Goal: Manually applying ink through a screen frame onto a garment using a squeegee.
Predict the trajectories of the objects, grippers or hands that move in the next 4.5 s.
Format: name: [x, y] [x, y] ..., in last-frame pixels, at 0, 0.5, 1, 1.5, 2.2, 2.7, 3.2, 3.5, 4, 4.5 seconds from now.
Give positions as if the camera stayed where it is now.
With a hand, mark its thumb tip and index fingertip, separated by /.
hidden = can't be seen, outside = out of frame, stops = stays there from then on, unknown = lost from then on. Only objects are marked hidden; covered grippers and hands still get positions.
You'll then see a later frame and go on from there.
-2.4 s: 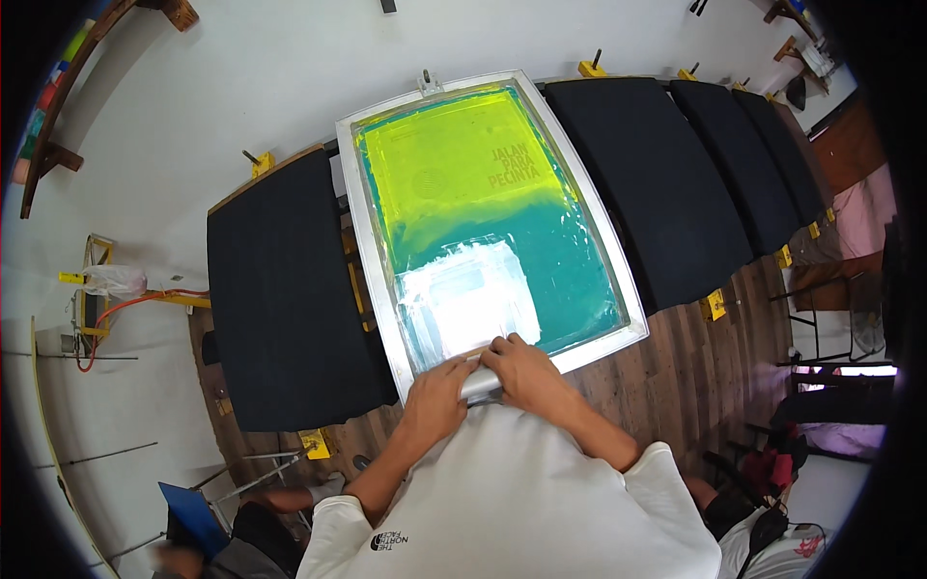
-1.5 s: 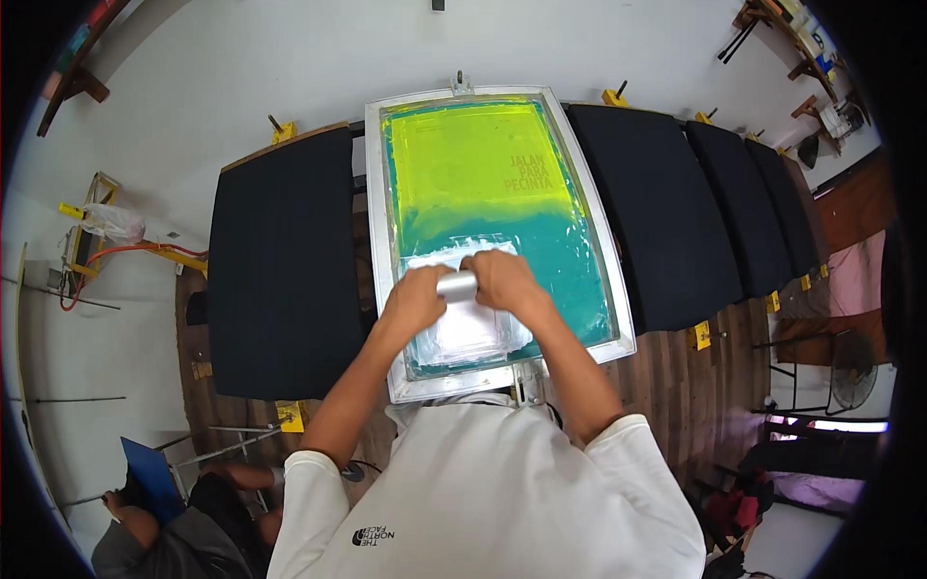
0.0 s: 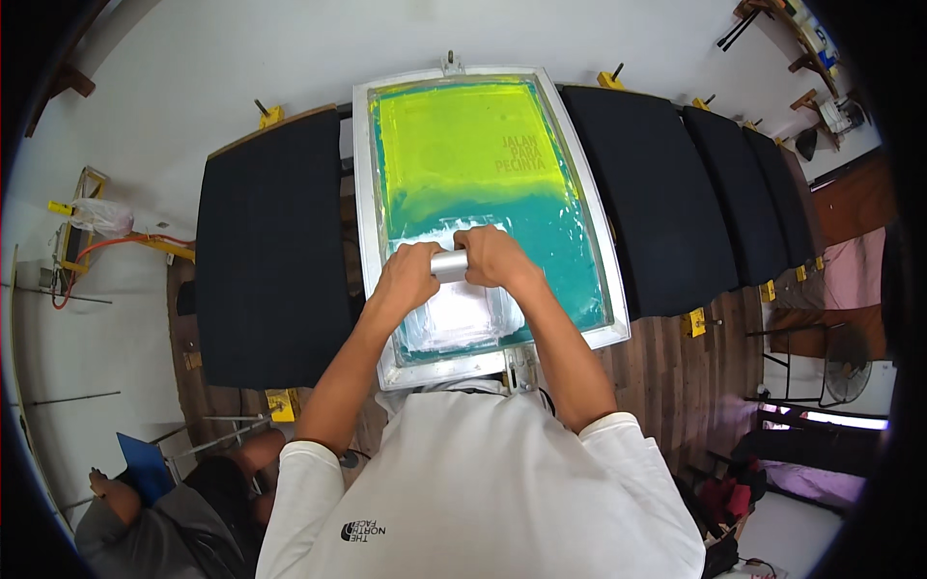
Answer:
metal-handled squeegee: [449, 263] [464, 349] [461, 326] [445, 259] [451, 309] [459, 351] [451, 308] [456, 311] [455, 305] [445, 276]
left hand: [427, 275]/[443, 256] [439, 356]/[457, 331] [432, 353]/[452, 317] [425, 266]/[441, 249] [426, 320]/[448, 292] [433, 360]/[455, 334] [431, 317]/[447, 292] [431, 320]/[450, 298] [432, 317]/[447, 302] [421, 288]/[442, 268]
right hand: [472, 274]/[463, 258] [489, 355]/[479, 336] [482, 344]/[467, 320] [469, 269]/[459, 251] [477, 316]/[468, 294] [484, 355]/[477, 336] [472, 310]/[459, 287] [479, 311]/[469, 296] [480, 314]/[468, 297] [471, 283]/[460, 265]

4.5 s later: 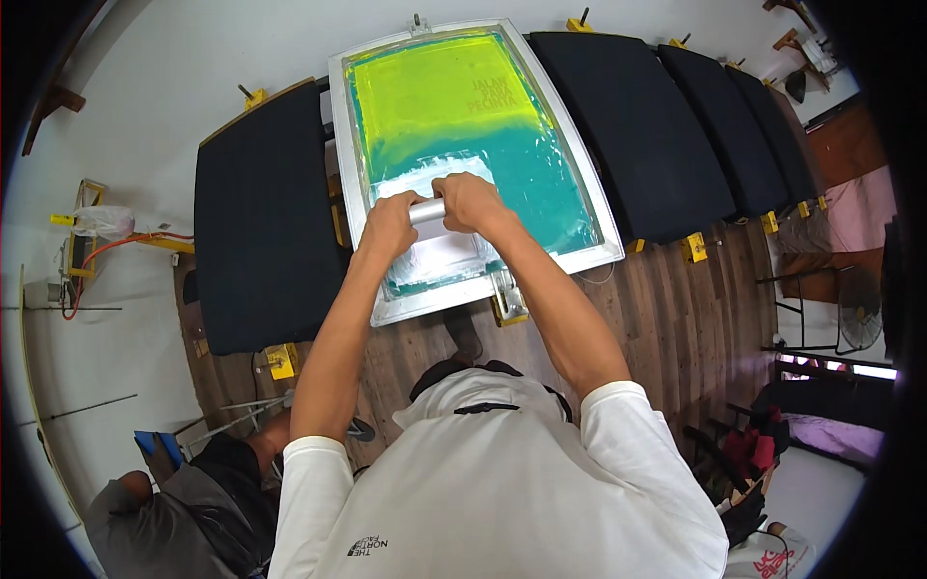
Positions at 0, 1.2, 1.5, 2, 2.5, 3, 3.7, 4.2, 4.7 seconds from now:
metal-handled squeegee: [427, 211] [441, 234] [454, 267] [455, 285] [441, 251] [417, 199] [429, 235] [447, 278] [459, 289]
left hand: [404, 225]/[423, 204] [417, 242]/[430, 221] [425, 280]/[442, 259] [426, 288]/[440, 267] [419, 263]/[431, 235] [398, 214]/[413, 196] [409, 254]/[428, 230] [432, 305]/[442, 269] [453, 321]/[444, 276]
right hand: [453, 216]/[442, 200] [462, 234]/[449, 215] [476, 266]/[463, 253] [476, 282]/[463, 264] [463, 252]/[450, 232] [446, 205]/[436, 193] [458, 241]/[451, 231] [476, 297]/[459, 263] [516, 318]/[520, 317]

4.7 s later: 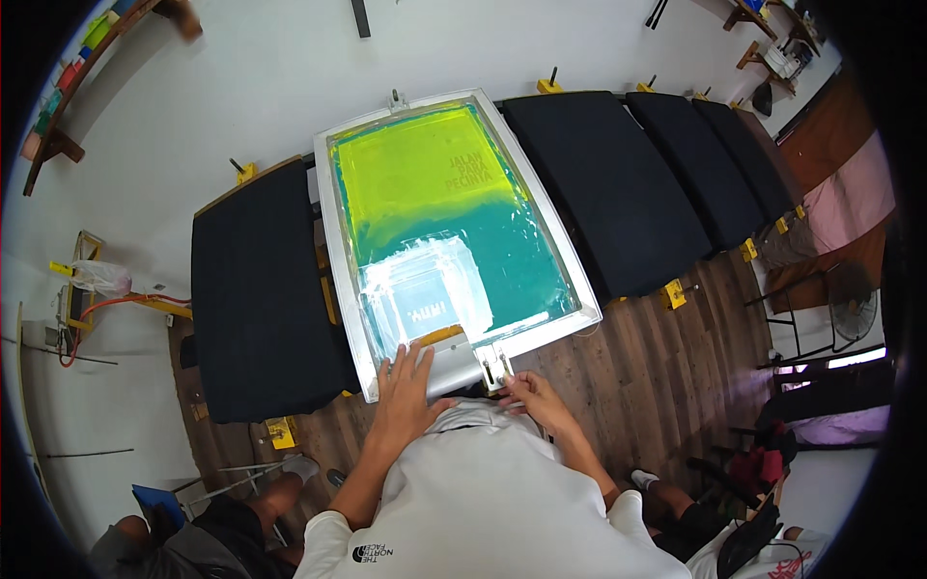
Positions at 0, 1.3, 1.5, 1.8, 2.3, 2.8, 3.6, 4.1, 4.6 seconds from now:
left hand: [442, 393]/[431, 353] [485, 562]/[548, 574] [477, 548]/[536, 567] [461, 508]/[533, 535] [503, 419]/[523, 420] [456, 397]/[459, 359] [439, 395]/[456, 360] stops

